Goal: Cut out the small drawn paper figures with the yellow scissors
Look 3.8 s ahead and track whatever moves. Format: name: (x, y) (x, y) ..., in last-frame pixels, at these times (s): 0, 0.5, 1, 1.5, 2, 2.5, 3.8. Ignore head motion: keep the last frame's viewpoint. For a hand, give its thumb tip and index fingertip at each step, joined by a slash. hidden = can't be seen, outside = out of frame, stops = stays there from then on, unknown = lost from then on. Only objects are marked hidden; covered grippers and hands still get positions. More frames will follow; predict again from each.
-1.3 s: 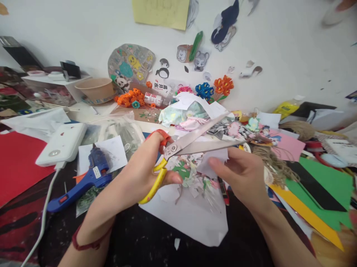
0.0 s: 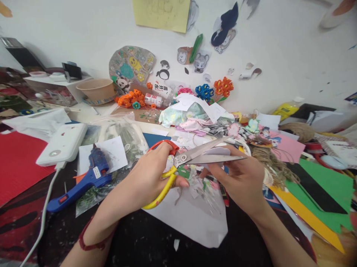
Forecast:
small white paper piece: (216, 154) (217, 153) (218, 154) (218, 154) (219, 153) (224, 149) (207, 163)
left hand: (186, 174)/(174, 162) (185, 172)/(173, 162) (182, 172)/(171, 164) (183, 172)/(171, 165) (186, 173)/(170, 165) (178, 171)/(173, 159) (193, 164)/(177, 166)
right hand: (205, 161)/(205, 162) (207, 161)/(205, 163) (208, 162)/(206, 164) (208, 163)/(206, 164) (209, 162)/(207, 164) (215, 157)/(214, 157) (199, 164)/(198, 165)

